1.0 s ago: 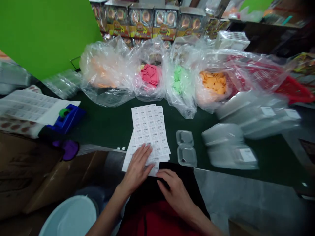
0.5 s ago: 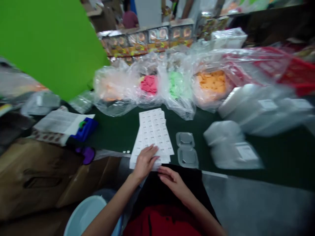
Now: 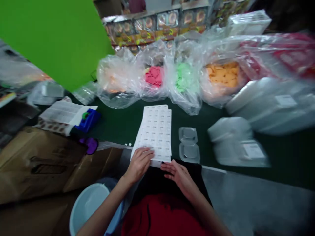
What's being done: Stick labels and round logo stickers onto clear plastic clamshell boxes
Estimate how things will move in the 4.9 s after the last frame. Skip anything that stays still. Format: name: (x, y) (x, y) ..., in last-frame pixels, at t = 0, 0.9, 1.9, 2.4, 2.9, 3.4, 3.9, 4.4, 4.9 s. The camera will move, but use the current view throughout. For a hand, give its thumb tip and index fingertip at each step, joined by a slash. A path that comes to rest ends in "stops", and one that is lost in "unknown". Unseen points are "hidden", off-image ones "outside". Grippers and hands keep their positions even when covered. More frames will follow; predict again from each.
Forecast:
small white barcode label: hidden hidden hidden hidden (171, 162) (178, 164) (184, 174) (195, 148) (194, 150)
left hand: (150, 159)/(157, 156) (168, 162)/(168, 164) (169, 163)/(173, 163) (171, 164)/(173, 165) (168, 160)/(170, 163) (165, 162)/(171, 160) (184, 167)/(185, 168) (193, 145)/(186, 135) (193, 146)/(182, 132)
right hand: (173, 161)/(165, 165) (170, 163)/(165, 165) (170, 162)/(168, 163) (171, 164)/(169, 165) (172, 164)/(171, 165) (180, 163)/(178, 168) (188, 169)/(187, 173) (212, 157)/(207, 154) (202, 151)/(199, 148)

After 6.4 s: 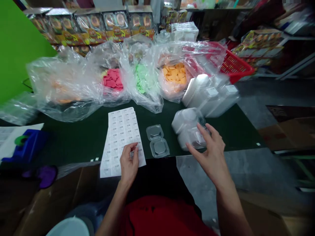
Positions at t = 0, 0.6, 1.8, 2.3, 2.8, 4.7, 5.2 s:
clear plastic clamshell box: (157, 141) (157, 141) (157, 141) (157, 141) (157, 141) (161, 135) (190, 129)
clear plastic clamshell box: hidden hidden hidden hidden hidden (147, 139) (159, 138)
small white barcode label: (179, 140) (198, 134) (198, 134) (198, 134) (198, 134) (198, 134) hidden
small white barcode label: hidden hidden hidden (148, 164) (156, 147) (168, 143) (184, 139)
left hand: (136, 148)/(137, 145) (125, 160)/(128, 157) (128, 172)/(132, 169) (142, 161)/(144, 164) (152, 145)/(146, 138) (148, 141)/(144, 138) (144, 143)/(144, 140)
right hand: (190, 143)/(196, 125) (148, 176)/(147, 173) (140, 170)/(140, 174) (155, 163)/(152, 159) (166, 152)/(167, 142) (160, 151)/(167, 131) (188, 139)/(191, 126)

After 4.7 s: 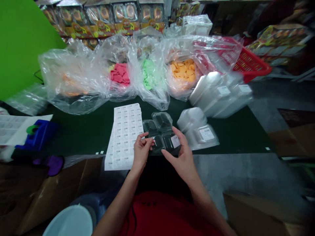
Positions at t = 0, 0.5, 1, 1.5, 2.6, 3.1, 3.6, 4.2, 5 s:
clear plastic clamshell box: (167, 132) (197, 128) (200, 126) stops
clear plastic clamshell box: (153, 136) (164, 136) stops
small white barcode label: (175, 141) (192, 137) (208, 134) stops
small white barcode label: hidden hidden hidden (131, 169) (153, 164) (159, 164) (163, 139) stops
left hand: (153, 138)/(149, 134) (149, 139)/(150, 136) (123, 157)/(125, 157) (126, 167)/(130, 166) (146, 169)/(147, 161) (157, 160)/(160, 154) (159, 139)/(158, 139) (164, 140)/(156, 133) (160, 141)/(160, 135)
right hand: (166, 148)/(174, 128) (196, 138)/(200, 125) (139, 179)/(140, 172) (128, 168)/(129, 167) (150, 164)/(154, 167) (159, 162)/(161, 167) (176, 149)/(172, 145) (176, 147)/(171, 141) (170, 147)/(164, 141)

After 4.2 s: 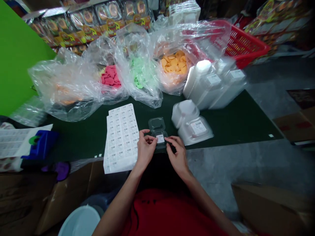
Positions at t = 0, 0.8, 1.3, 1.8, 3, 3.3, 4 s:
clear plastic clamshell box: (158, 132) (157, 133) (152, 133) (159, 129) (190, 123) (190, 123) hidden
small white barcode label: (160, 138) (158, 139) (155, 137) (170, 140) (196, 132) stops
left hand: (156, 138)/(149, 132) (153, 140)/(153, 134) (141, 162)/(132, 143) (134, 159)/(130, 144) (124, 164)/(127, 147) (135, 155)/(129, 140) (117, 144)/(111, 139)
right hand: (169, 144)/(163, 139) (164, 144)/(158, 139) (155, 146)/(155, 134) (166, 155)/(170, 135) (135, 143)/(140, 134) (134, 141)/(139, 133) (122, 139)/(125, 134)

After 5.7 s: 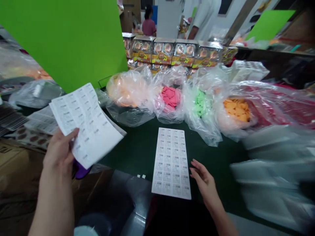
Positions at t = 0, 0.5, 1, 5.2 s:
bunch of white barcode label sheets: (87, 125) (171, 162) (171, 166) (65, 123)
left hand: (85, 129)/(78, 119) (163, 154)/(162, 148) (164, 158)/(158, 147) (38, 140)/(40, 139)
right hand: (191, 168)/(193, 161) (191, 163)/(192, 157) (185, 163)/(186, 157) unknown

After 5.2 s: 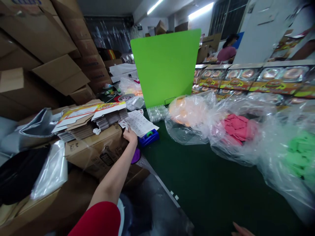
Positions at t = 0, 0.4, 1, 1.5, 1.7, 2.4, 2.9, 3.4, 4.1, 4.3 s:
round logo sticker sheets: (125, 124) (140, 119) (214, 205) (235, 224) (232, 218) (242, 224) (242, 224) (236, 222) outside outside
left hand: (130, 126)/(130, 126) (134, 123)/(135, 122) (200, 219)/(195, 204) (214, 218)/(195, 190) (218, 201)/(202, 176) outside outside outside/(236, 227) outside outside

